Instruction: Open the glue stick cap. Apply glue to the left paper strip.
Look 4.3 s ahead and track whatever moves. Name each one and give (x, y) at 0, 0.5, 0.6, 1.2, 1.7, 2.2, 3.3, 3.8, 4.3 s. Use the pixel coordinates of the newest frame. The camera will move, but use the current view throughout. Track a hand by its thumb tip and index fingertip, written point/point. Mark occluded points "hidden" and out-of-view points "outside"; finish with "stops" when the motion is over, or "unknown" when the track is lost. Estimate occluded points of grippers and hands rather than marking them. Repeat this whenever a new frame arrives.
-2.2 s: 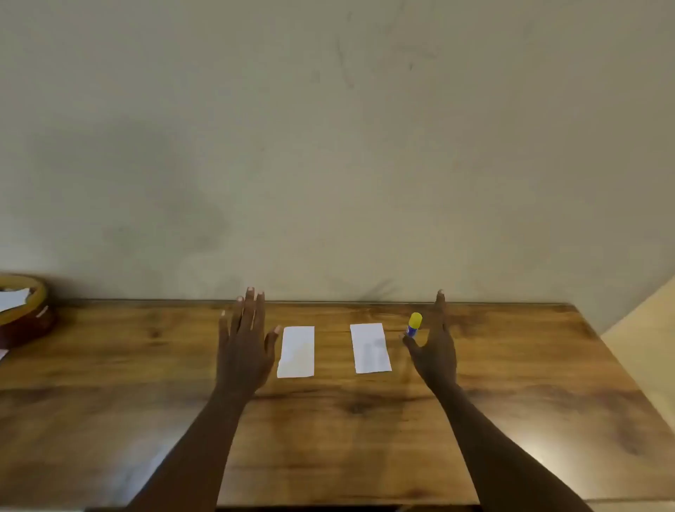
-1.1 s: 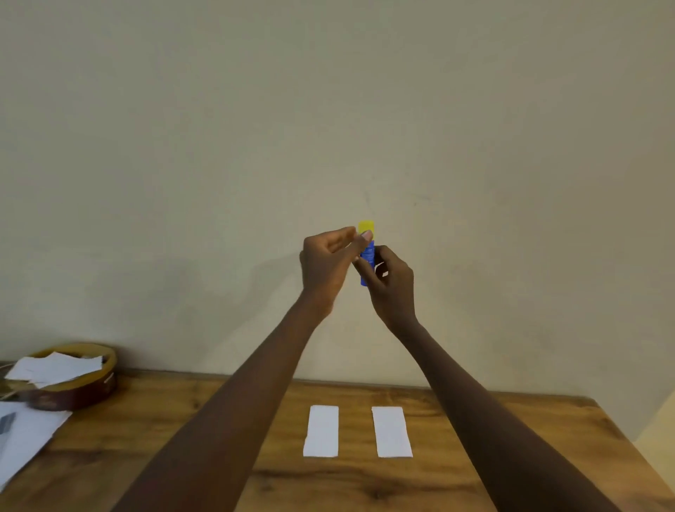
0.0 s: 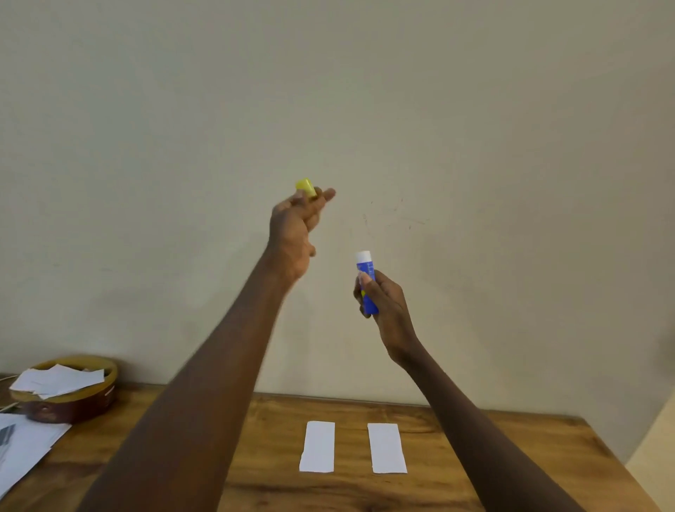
blue glue stick: (367, 283) (364, 265) (369, 263) (363, 262) (356, 257) (354, 247) (362, 244) stops
yellow glue stick cap: (306, 188) (347, 258) (352, 255) (343, 253) (338, 246) (335, 240) (342, 236) stops
left hand: (321, 193)/(336, 196) (345, 258)/(363, 259) (351, 260)/(368, 260) (358, 246)/(364, 250) (350, 240)/(362, 245) (347, 235)/(355, 238) (354, 232)/(359, 234) stops
right hand: (362, 274)/(356, 291) (358, 268)/(354, 269) (360, 266)/(355, 267) (342, 274)/(355, 263) (366, 270)/(387, 250) (359, 263)/(383, 250) (359, 268)/(386, 253) (365, 268)/(384, 256) (371, 263)/(384, 251)

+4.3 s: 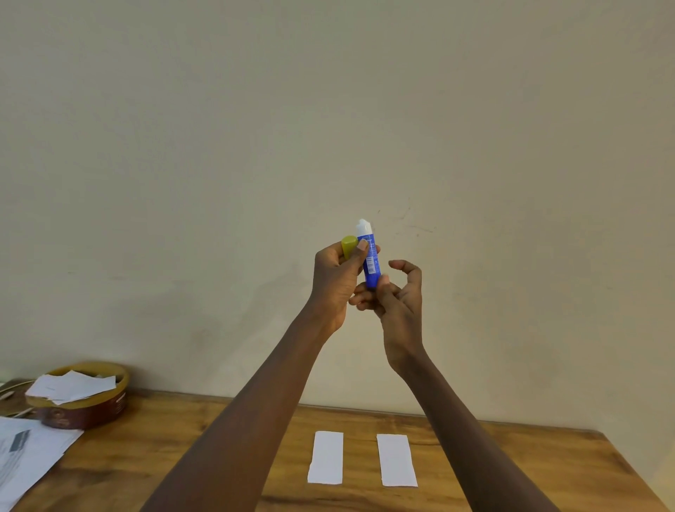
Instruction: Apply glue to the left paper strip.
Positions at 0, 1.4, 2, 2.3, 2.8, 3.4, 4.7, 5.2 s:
blue glue stick: (369, 255) (366, 259) (368, 283) (357, 355) (337, 440) (340, 463) (335, 452) (350, 441)
yellow glue stick cap: (349, 245) (347, 252) (350, 277) (339, 348) (304, 434) (288, 467) (295, 463) (296, 464)
white paper strip with a ragged edge: (326, 457) (326, 457) (326, 457) (326, 457) (326, 457) (331, 482) (324, 484) (329, 478)
left hand: (362, 241)/(368, 243) (361, 249)/(362, 251) (361, 275)/(366, 277) (351, 343)/(353, 349) (311, 428)/(309, 441) (315, 482)/(287, 467) (322, 479)/(293, 457) (323, 479)/(292, 457)
right hand: (379, 273)/(392, 260) (375, 277)/(395, 265) (357, 300)/(386, 272) (350, 367)/(351, 341) (326, 466)/(329, 447) (339, 499)/(328, 474) (324, 453)/(327, 455) (340, 439)/(350, 430)

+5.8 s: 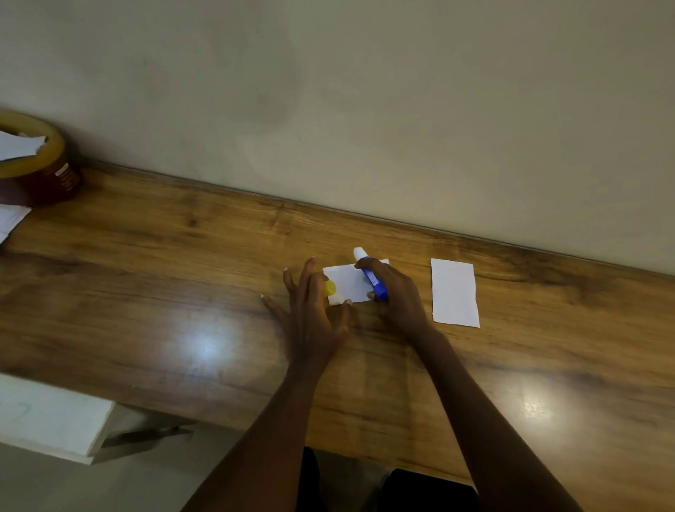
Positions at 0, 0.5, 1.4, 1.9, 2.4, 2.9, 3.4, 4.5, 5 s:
blue glue stick: (371, 274) (368, 257) (385, 258) (372, 266) (366, 255) (374, 252) (361, 259) (373, 271) (369, 286)
yellow glue stick cap: (329, 287) (337, 293) stops
white paper strip with a ragged edge: (355, 282) (348, 276) (351, 273) (356, 272) (342, 257) (348, 261) (359, 300) (353, 292) (349, 283)
left hand: (345, 300)/(321, 267) (339, 307)/(331, 276) (345, 307)/(333, 279) (344, 303)/(334, 276) (344, 306)/(332, 264) (345, 304)/(335, 273) (346, 305)/(335, 276) (345, 303)/(334, 280) (343, 301)/(336, 274)
right hand: (363, 298)/(358, 263) (357, 255)/(363, 246) (371, 251)/(378, 255) (352, 287)/(363, 268) (362, 264)/(357, 239) (354, 268)/(365, 240) (354, 279)/(349, 248) (363, 266)/(369, 266) (352, 301)/(363, 273)

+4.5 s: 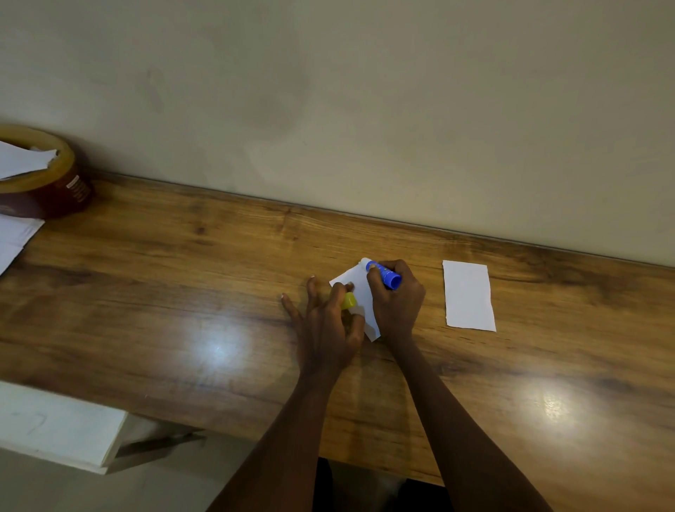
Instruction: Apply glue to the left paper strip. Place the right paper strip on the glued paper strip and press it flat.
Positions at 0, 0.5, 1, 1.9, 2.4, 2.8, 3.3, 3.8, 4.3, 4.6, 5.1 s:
blue glue stick: (383, 274) (379, 290) (372, 258) (366, 277) (405, 258) (383, 268) (387, 246) (589, 285) (624, 343) stops
yellow glue stick cap: (349, 301) (349, 301) (349, 300) (348, 302) (348, 302) (349, 303) (340, 300) (482, 299) (566, 346) stops
white paper strip with a ragged edge: (363, 297) (359, 287) (364, 282) (371, 277) (368, 277) (363, 278) (365, 278) stops
left hand: (355, 308)/(343, 285) (353, 306)/(345, 279) (357, 311)/(346, 273) (355, 311)/(342, 281) (358, 308)/(344, 281) (359, 306)/(344, 277) (350, 302)/(331, 264) (498, 298)/(480, 266) (579, 352)/(569, 311) (584, 363)/(557, 303) (445, 305)/(434, 291)
right hand: (373, 269)/(379, 269) (362, 306)/(373, 277) (387, 281)/(359, 250) (354, 272)/(361, 274) (394, 254)/(406, 251) (369, 277)/(378, 257) (359, 280)/(380, 247) (556, 292)/(605, 274) (592, 350)/(610, 340) (631, 368)/outside (457, 310)/(496, 302)

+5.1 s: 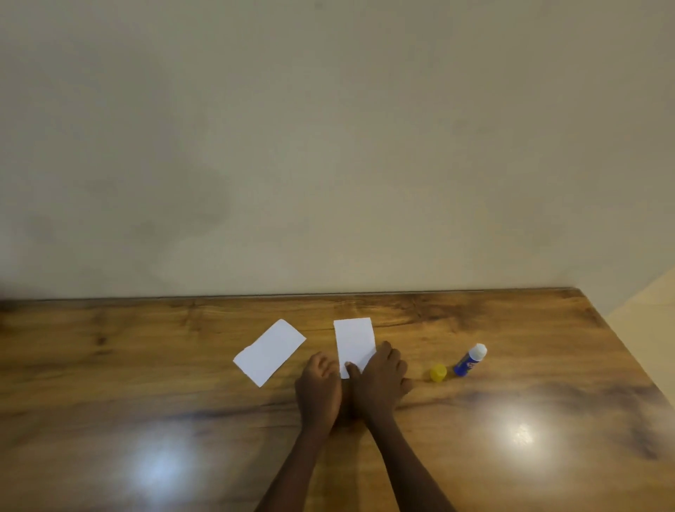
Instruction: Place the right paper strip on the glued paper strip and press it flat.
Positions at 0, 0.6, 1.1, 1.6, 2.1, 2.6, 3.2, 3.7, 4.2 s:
white paper strip with a ragged edge: (269, 352) (265, 353) (255, 368) hidden hidden hidden hidden hidden hidden
white paper strip: (355, 346) (330, 323) (286, 337) (275, 353) (270, 358) (268, 353) (285, 366) stops
left hand: (335, 360)/(327, 349) (249, 381)/(237, 362) (245, 385)/(234, 367) (251, 382)/(237, 361) (252, 386)/(246, 368) (257, 385)/(248, 372) (259, 391)/(250, 375) stops
right hand: (349, 362)/(379, 347) (345, 315)/(342, 314) (285, 313)/(273, 319) (273, 322)/(254, 333) (271, 337)/(263, 333) (278, 357)/(277, 338) (269, 381)/(265, 356) (316, 390)/(318, 368) (270, 422)/(272, 396)

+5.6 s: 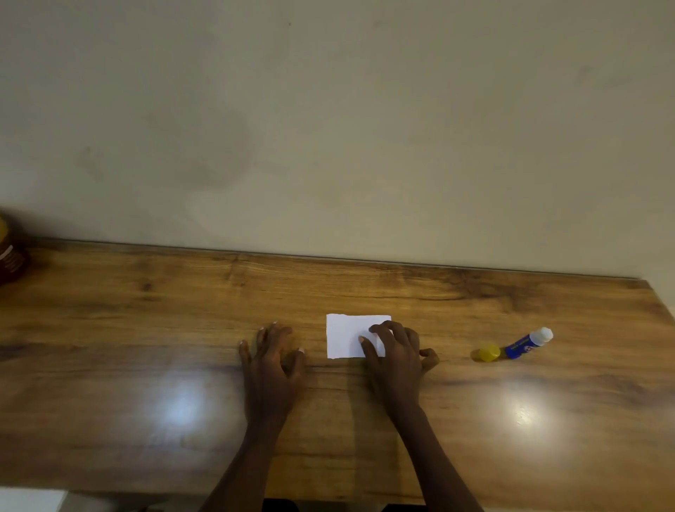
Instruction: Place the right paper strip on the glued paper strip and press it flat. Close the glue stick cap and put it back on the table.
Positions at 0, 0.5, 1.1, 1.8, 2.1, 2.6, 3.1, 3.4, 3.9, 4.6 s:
blue glue stick: (527, 343) (527, 343) (508, 329) (486, 95) (492, 18) outside outside outside outside hidden
yellow glue stick cap: (488, 354) (488, 354) (446, 328) (411, 72) outside hidden hidden hidden hidden hidden
left hand: (300, 347)/(287, 325) (500, 364)/(472, 315) (460, 330)/(455, 302) (459, 60)/(449, 38) outside outside outside outside outside unknown
right hand: (372, 337)/(376, 329) (528, 346)/(572, 334) (497, 333)/(499, 324) (449, 105)/(451, 106) (490, 28)/(458, 57) (507, 78)/(465, 67) outside outside outside outside

